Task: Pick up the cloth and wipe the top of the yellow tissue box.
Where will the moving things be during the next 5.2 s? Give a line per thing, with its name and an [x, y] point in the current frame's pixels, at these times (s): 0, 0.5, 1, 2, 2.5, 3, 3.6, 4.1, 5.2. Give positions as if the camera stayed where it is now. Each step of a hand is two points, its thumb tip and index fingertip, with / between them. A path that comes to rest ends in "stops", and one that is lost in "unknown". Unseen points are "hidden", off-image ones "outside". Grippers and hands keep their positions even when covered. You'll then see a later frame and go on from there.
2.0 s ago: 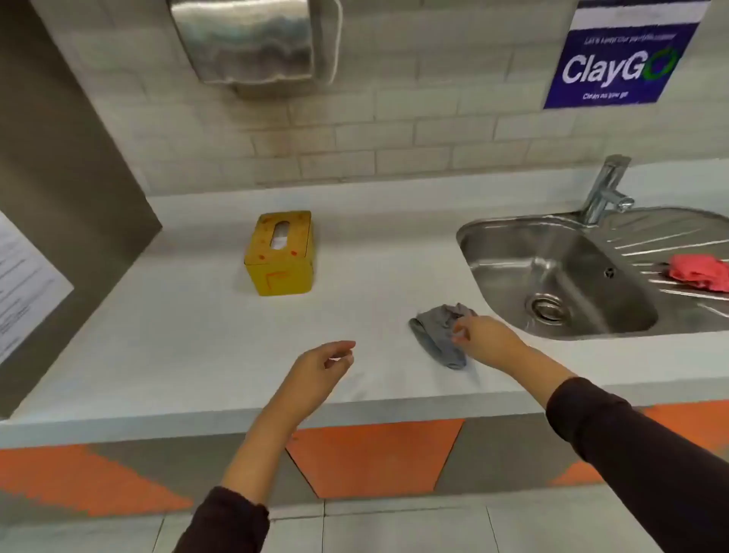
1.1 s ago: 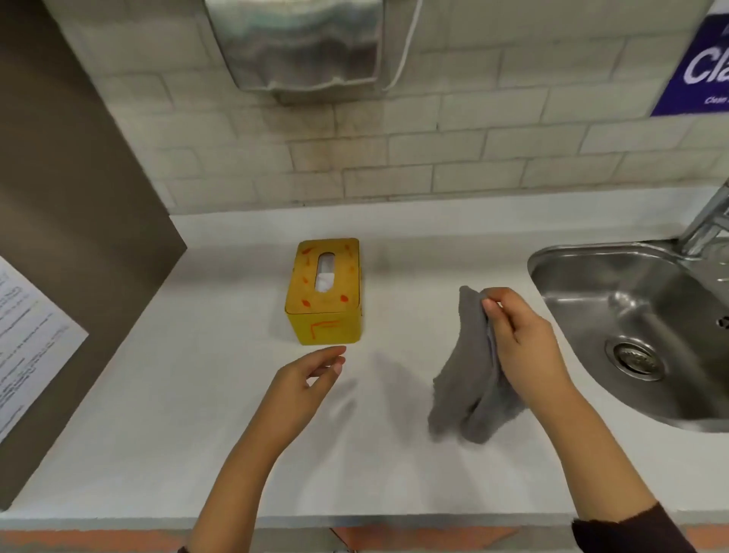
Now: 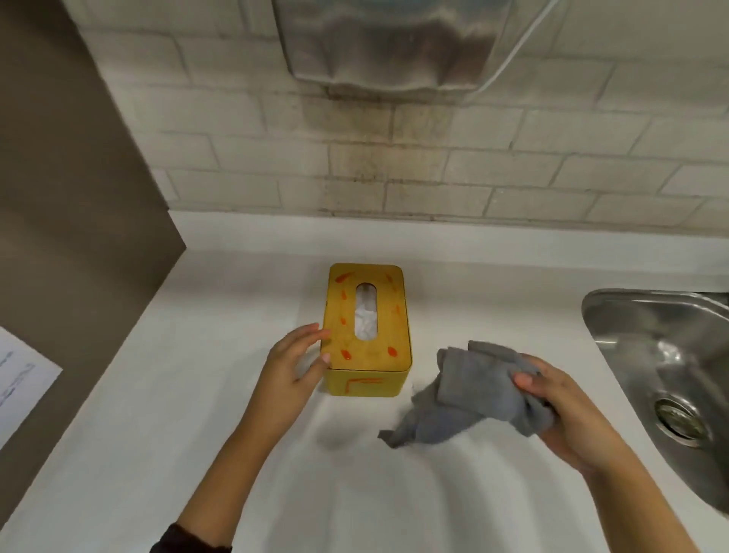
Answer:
gray cloth: [476, 391] [405, 339] [394, 333] [401, 311] [392, 307] [397, 309] [401, 290] [394, 298] [392, 282]
left hand: [329, 351]/[334, 332] [373, 368]/[359, 321] [372, 372]/[361, 334] stops
right hand: [506, 376]/[478, 361] [391, 314]/[393, 328] [392, 339]/[388, 336] [404, 298]/[402, 293] [400, 313]/[396, 314] [403, 313]/[393, 310] [403, 290]/[401, 299] [392, 299]/[382, 297] [393, 286]/[380, 285]

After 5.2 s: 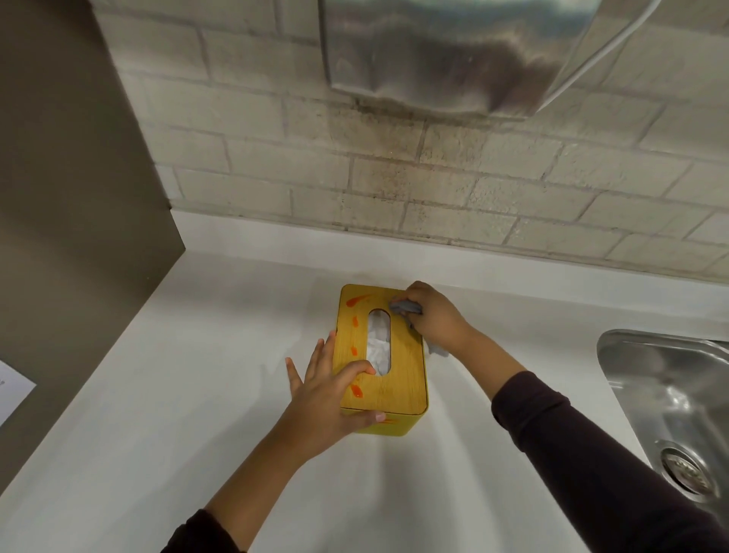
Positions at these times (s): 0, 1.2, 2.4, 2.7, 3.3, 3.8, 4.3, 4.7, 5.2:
gray cloth: [408, 310] [386, 296] [363, 311] [358, 305] [356, 314] [356, 327] [355, 337] [354, 347] [355, 366]
left hand: [386, 416]/[371, 368] [377, 407]/[331, 333] [378, 406]/[333, 334] [378, 406]/[334, 334] [379, 406]/[335, 335] [377, 404]/[334, 336] stops
right hand: [408, 314]/[394, 312] [383, 288]/[377, 298] [369, 315]/[356, 311] [359, 305]/[356, 306] [390, 273]/[361, 293] unknown

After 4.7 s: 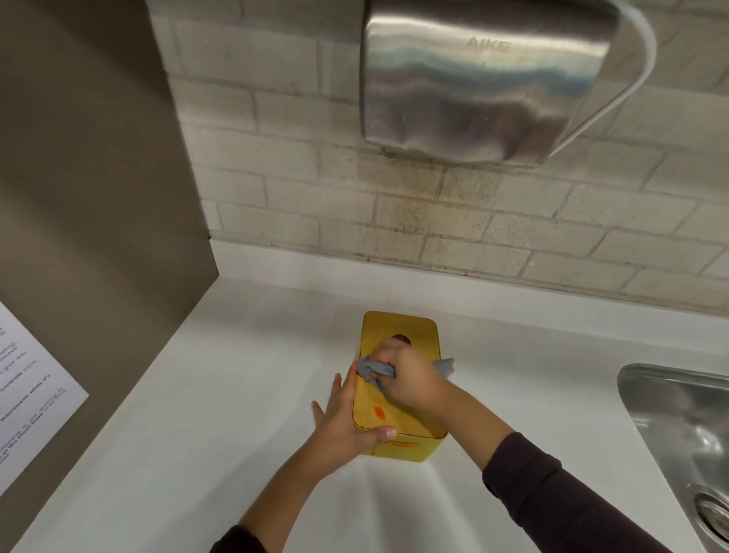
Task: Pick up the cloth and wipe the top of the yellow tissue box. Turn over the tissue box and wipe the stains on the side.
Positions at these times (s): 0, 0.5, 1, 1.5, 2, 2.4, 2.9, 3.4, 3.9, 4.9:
gray cloth: [378, 369] [379, 388] [379, 394] [378, 405] [380, 419] [395, 426] [498, 492] [518, 508] [502, 442] [464, 436]
yellow tissue box: [400, 385] [400, 385] [400, 385] [400, 385] [400, 385] [400, 385] [401, 388] [412, 400] [432, 443] [430, 438]
left hand: [398, 423]/[355, 358] [398, 422]/[356, 358] [398, 426]/[356, 357] [390, 449]/[354, 356] [384, 436]/[357, 353] [382, 440]/[359, 356] [402, 439]/[401, 382] [422, 405]/[411, 383] [439, 392]/[434, 407] [439, 384]/[433, 397]
right hand: [368, 375]/[366, 373] [370, 404]/[386, 396] [391, 390]/[386, 393] [381, 407]/[360, 394] [386, 419]/[364, 414] [404, 426]/[379, 420] [527, 451]/[502, 432] [540, 476]/[521, 444] [511, 461]/[501, 414] [475, 445]/[454, 427]

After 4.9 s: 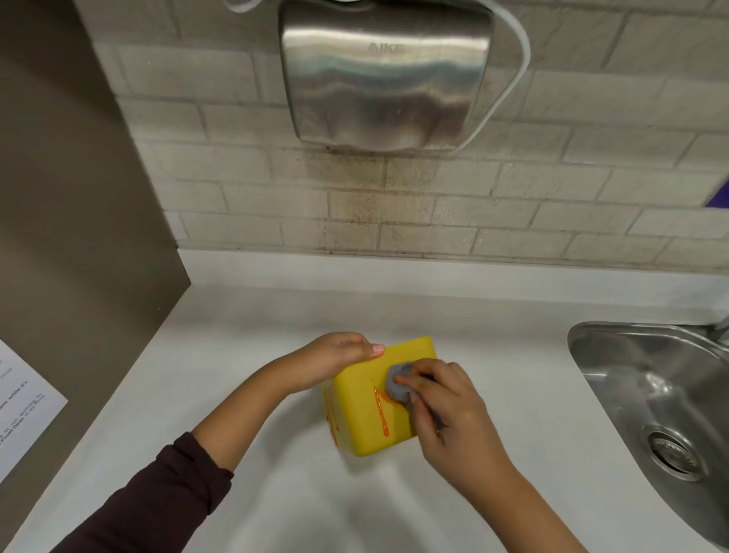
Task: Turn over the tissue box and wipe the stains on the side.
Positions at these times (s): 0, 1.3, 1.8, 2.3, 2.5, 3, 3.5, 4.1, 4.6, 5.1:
gray cloth: [401, 383] [374, 414] [446, 414] [457, 417] [453, 420] [481, 451] [500, 468] [482, 435] [435, 404] [428, 393]
yellow tissue box: [382, 396] [380, 386] [370, 383] [373, 396] [372, 396] [360, 419] [372, 422] [379, 436] [365, 419] [366, 420]
left hand: [382, 346]/[381, 359] [381, 337]/[369, 356] [374, 326]/[375, 337] [341, 413]/[370, 364] [346, 420]/[374, 363] [384, 391]/[390, 370] [412, 400]/[393, 367] [430, 395]/[410, 399] [376, 374]/[382, 372] [376, 372]/[383, 370]
right hand: [410, 389]/[392, 377] [378, 414]/[360, 418] [476, 364]/[433, 353] [486, 436]/[452, 355] [485, 456]/[452, 368] [498, 483]/[467, 414] [507, 432]/[480, 422] [461, 429]/[486, 409] [427, 408]/[428, 377] [427, 391]/[415, 379]

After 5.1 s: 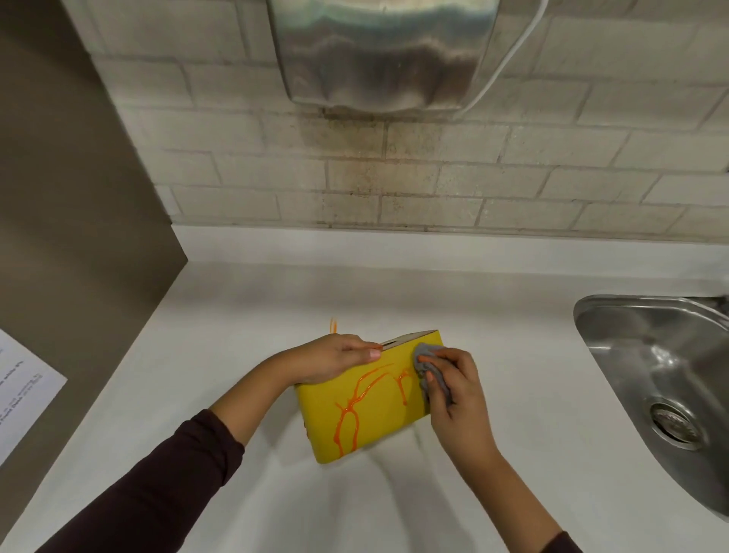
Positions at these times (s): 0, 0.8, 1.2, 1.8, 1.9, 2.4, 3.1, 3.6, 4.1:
gray cloth: [431, 369] [413, 379] [409, 384] [392, 380] [370, 394] [358, 402] [361, 392] [345, 406] [345, 452]
yellow tissue box: [368, 396] [373, 393] [374, 394] [375, 394] [375, 393] [376, 389] [375, 388] stops
right hand: [430, 368]/[417, 355] [421, 400]/[405, 360] [427, 405]/[398, 372] [394, 395]/[377, 366] [378, 415]/[355, 384] [377, 421]/[346, 397] [355, 416]/[345, 381] [368, 453]/[322, 408] [355, 466]/[328, 457]

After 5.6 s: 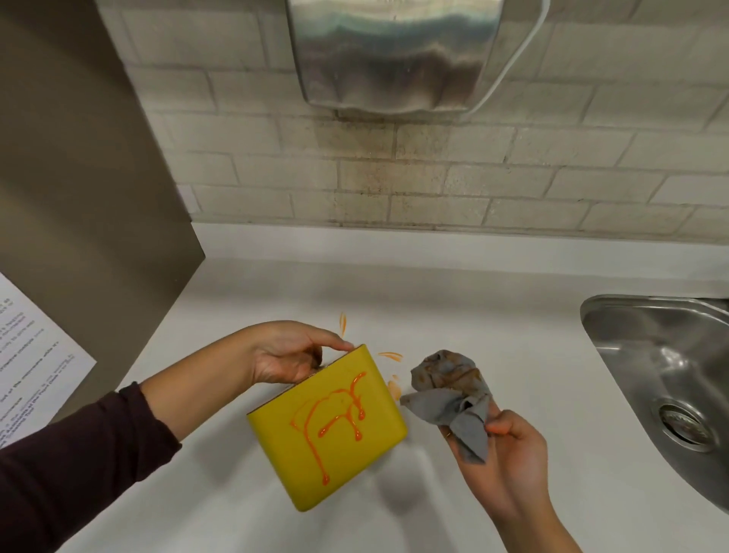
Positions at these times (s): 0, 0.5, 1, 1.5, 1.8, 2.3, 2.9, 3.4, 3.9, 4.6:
gray cloth: [452, 401] [455, 392] [418, 357] [348, 339] [345, 333] [344, 335] [357, 346] [341, 345] [325, 341] [327, 360]
yellow tissue box: [328, 425] [342, 420] [331, 402] [318, 389] [312, 382] [306, 386] stops
left hand: [353, 353]/[337, 353] [345, 365]/[350, 366] [335, 345]/[344, 352] [335, 329]/[338, 351] [329, 307]/[304, 336] [297, 348]/[321, 320] [303, 347]/[322, 321] [297, 345]/[320, 322] [292, 342]/[317, 321] [294, 337]/[317, 320]
right hand: [484, 428]/[447, 374] [460, 404]/[456, 365] [394, 348]/[411, 338] [343, 343]/[340, 307] [342, 334]/[334, 307] [336, 328]/[335, 307] [344, 334]/[351, 331] [335, 337]/[335, 327] [318, 334]/[307, 328] [321, 347]/[311, 350]

